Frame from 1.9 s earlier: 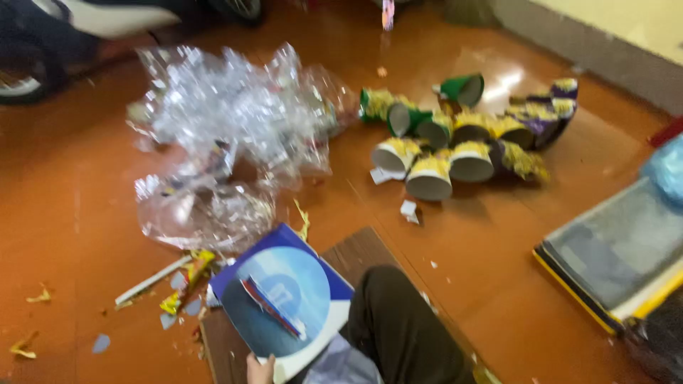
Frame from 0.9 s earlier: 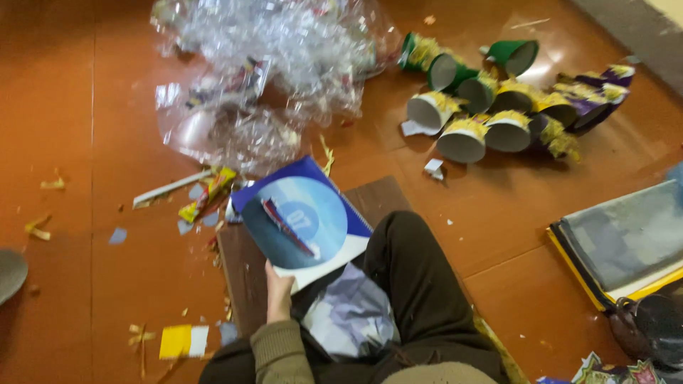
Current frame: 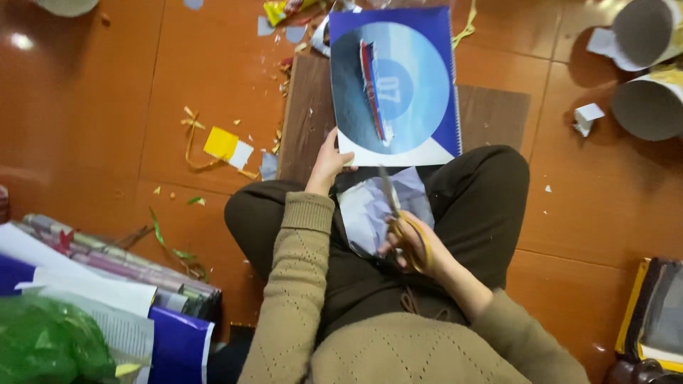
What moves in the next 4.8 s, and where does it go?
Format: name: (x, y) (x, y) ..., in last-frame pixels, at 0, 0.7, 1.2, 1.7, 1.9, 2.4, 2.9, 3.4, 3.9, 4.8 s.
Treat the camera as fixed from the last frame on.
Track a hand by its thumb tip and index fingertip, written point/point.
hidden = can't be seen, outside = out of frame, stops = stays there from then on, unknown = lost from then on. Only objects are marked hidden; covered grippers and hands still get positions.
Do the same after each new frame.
blue calendar page with ship picture: (394, 89) (393, 85) (394, 86) (391, 90) (390, 92) (390, 107) (373, 102) (381, 98) (394, 103) (395, 95)
gold-handled scissors: (399, 222) (369, 189) (369, 189) (369, 188) (369, 190) (372, 212) (363, 188) (360, 174) (365, 177) (364, 160)
left hand: (355, 153)/(338, 124) (352, 151)/(334, 126) (354, 153)/(336, 125) (351, 154)/(335, 125) (353, 155)/(336, 126) (350, 167)/(339, 144) (329, 135)/(325, 143) (333, 126)/(330, 133) (342, 127)/(339, 136) (343, 125)/(340, 134)
right hand: (403, 223)/(391, 214) (370, 177)/(354, 187) (359, 184)/(356, 192) (360, 185)/(354, 189) (358, 193)/(355, 195) (362, 216)/(361, 218) (357, 178)/(351, 195) (353, 159)/(347, 183) (362, 162)/(358, 179) (358, 149)/(351, 164)

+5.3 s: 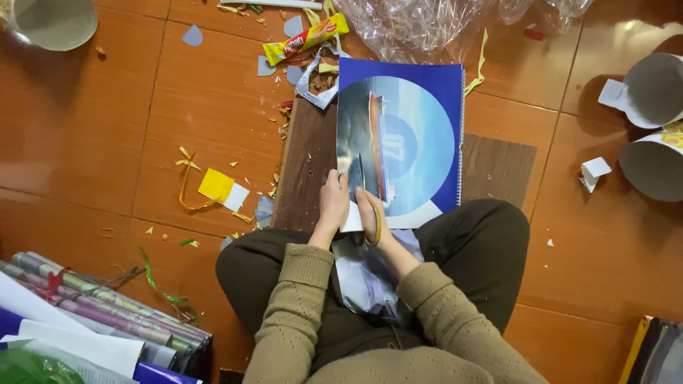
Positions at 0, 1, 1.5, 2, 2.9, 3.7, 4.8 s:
gold-handled scissors: (365, 199) (364, 148) (365, 125) (363, 119) (362, 89) (420, 251) (401, 322)
long dark blue paper strip: hidden hidden hidden hidden hidden (362, 237) (325, 341)
left hand: (344, 175)/(342, 183) (340, 171)/(341, 180) (342, 169)/(341, 178) (355, 176)/(346, 178) (353, 171)/(352, 174) (384, 254)/(388, 238) (392, 324)/(357, 300)
right hand: (357, 190)/(350, 204) (355, 132)/(345, 147) (353, 110)/(348, 125) (351, 110)/(352, 126) (347, 76)/(351, 98) (383, 275)/(396, 247) (390, 334)/(371, 299)

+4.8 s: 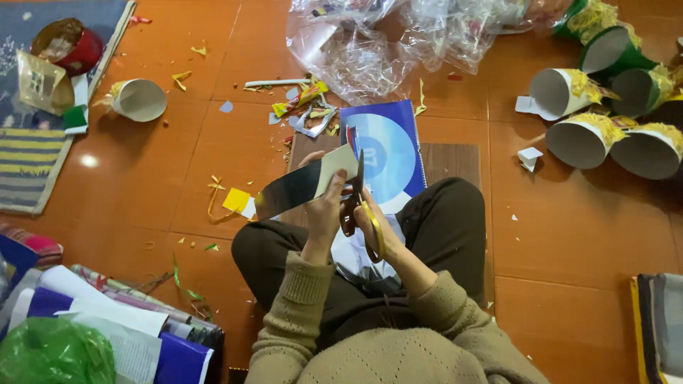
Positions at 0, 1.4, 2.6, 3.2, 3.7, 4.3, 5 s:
gold-handled scissors: (361, 203) (353, 207) (338, 224) (333, 232) (331, 240) (338, 223) (345, 198)
long dark blue paper strip: (302, 185) (298, 150) (314, 167) (302, 165) (290, 132) (313, 133) (331, 157)
left hand: (342, 168)/(318, 154) (334, 172)/(314, 160) (328, 202)/(311, 161) (298, 160)/(300, 153) (290, 147)/(286, 138) (307, 137)/(309, 141) (327, 162)/(328, 172)
right hand: (352, 207)/(339, 192) (343, 221)/(338, 215) (326, 234)/(325, 238) (324, 247)/(326, 247) (318, 238)/(322, 252) (323, 216)/(325, 234) (331, 194)/(332, 200)

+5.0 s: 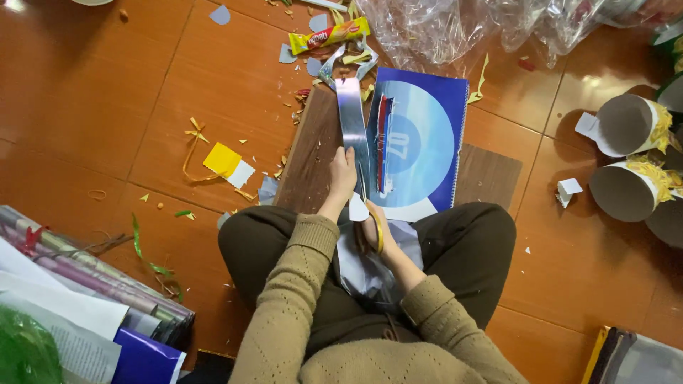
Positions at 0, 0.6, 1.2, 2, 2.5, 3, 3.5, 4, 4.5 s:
gold-handled scissors: (367, 209) (361, 194) (355, 188) (351, 180) (350, 169) (349, 165) (389, 185) (389, 187) (383, 203)
pointed blue and white paper cutout: hidden hidden hidden hidden hidden (334, 198) (315, 162) stops
yellow and white paper piece: (228, 165) (228, 165) (228, 165) (228, 165) (228, 165) (228, 165) (228, 165) (223, 135) (123, 253)
left hand: (350, 148)/(348, 160) (346, 147)/(345, 156) (335, 139)/(335, 150) (334, 141)/(334, 153) (336, 142)/(336, 154) (330, 137)/(331, 150) (229, 122)/(227, 124) (222, 135)/(212, 130) (103, 265)/(81, 262)
right hand: (352, 202)/(349, 205) (355, 190)/(350, 195) (340, 187)/(340, 188) (343, 171)/(340, 186) (337, 158)/(333, 173) (340, 154)/(337, 171) (384, 166)/(383, 178) (385, 170)/(383, 180) (379, 187)/(378, 201)

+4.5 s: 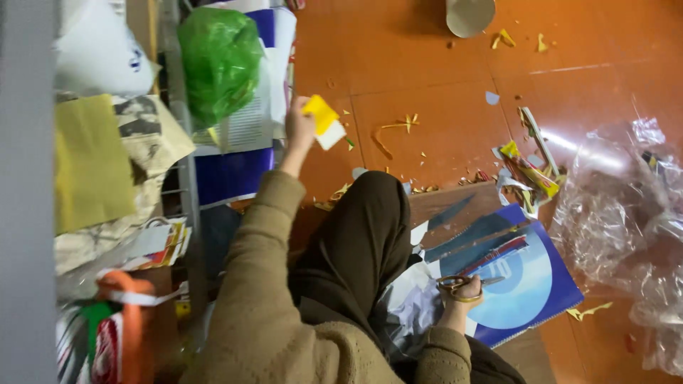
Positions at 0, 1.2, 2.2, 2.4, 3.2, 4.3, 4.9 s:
gold-handled scissors: (467, 286) (489, 307) (532, 313) (568, 357) outside outside (517, 378)
long dark blue paper strip: (470, 235) (477, 232) (507, 257) (526, 303) (464, 310) (513, 297) (507, 303)
yellow and white paper piece: (323, 121) (233, 129) stops
left hand: (309, 113)/(308, 99) (465, 253)/(470, 238) (524, 269)/(535, 257) (512, 311)/(538, 312) (489, 360)/(521, 327) (598, 371)/(610, 368) outside/(590, 378)
right hand: (477, 276)/(466, 281) (496, 293)/(492, 293) (525, 300)/(532, 300) (551, 339)/(578, 343) (501, 369)/(540, 382) outside/(516, 346) (494, 364)/(492, 356)

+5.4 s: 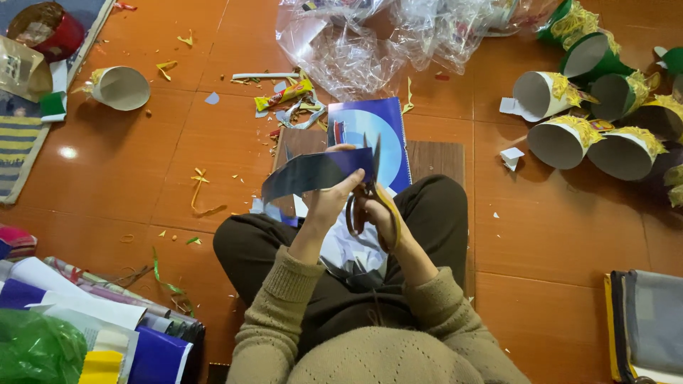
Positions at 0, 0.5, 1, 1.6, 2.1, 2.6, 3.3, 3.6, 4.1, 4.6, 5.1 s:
gold-handled scissors: (371, 190) (363, 197) (361, 207) (356, 212) (335, 232) (341, 232) (346, 214) (356, 214) (358, 208) (352, 203) (345, 186)
long dark blue paper strip: (315, 172) (320, 136) (330, 128) (331, 146) (303, 158) (312, 152) (317, 153) (326, 141) (333, 154) (327, 150) (317, 139)
left hand: (370, 170)/(358, 149) (346, 153)/(324, 130) (338, 171)/(318, 118) (344, 198)/(332, 143) (294, 124)/(298, 114) (292, 125)/(291, 127) (309, 125)/(312, 128) (323, 137)/(323, 153) (334, 150)/(331, 165) (322, 144)/(324, 153) (310, 134)/(315, 149)
right hand: (355, 202)/(350, 191) (351, 210)/(345, 204) (350, 218)/(345, 215) (338, 217)/(336, 218) (319, 247)/(318, 251) (325, 240)/(322, 247) (329, 220)/(335, 224) (342, 203)/(337, 195) (343, 212)/(339, 204) (341, 201)/(330, 192) (331, 184)/(327, 171)

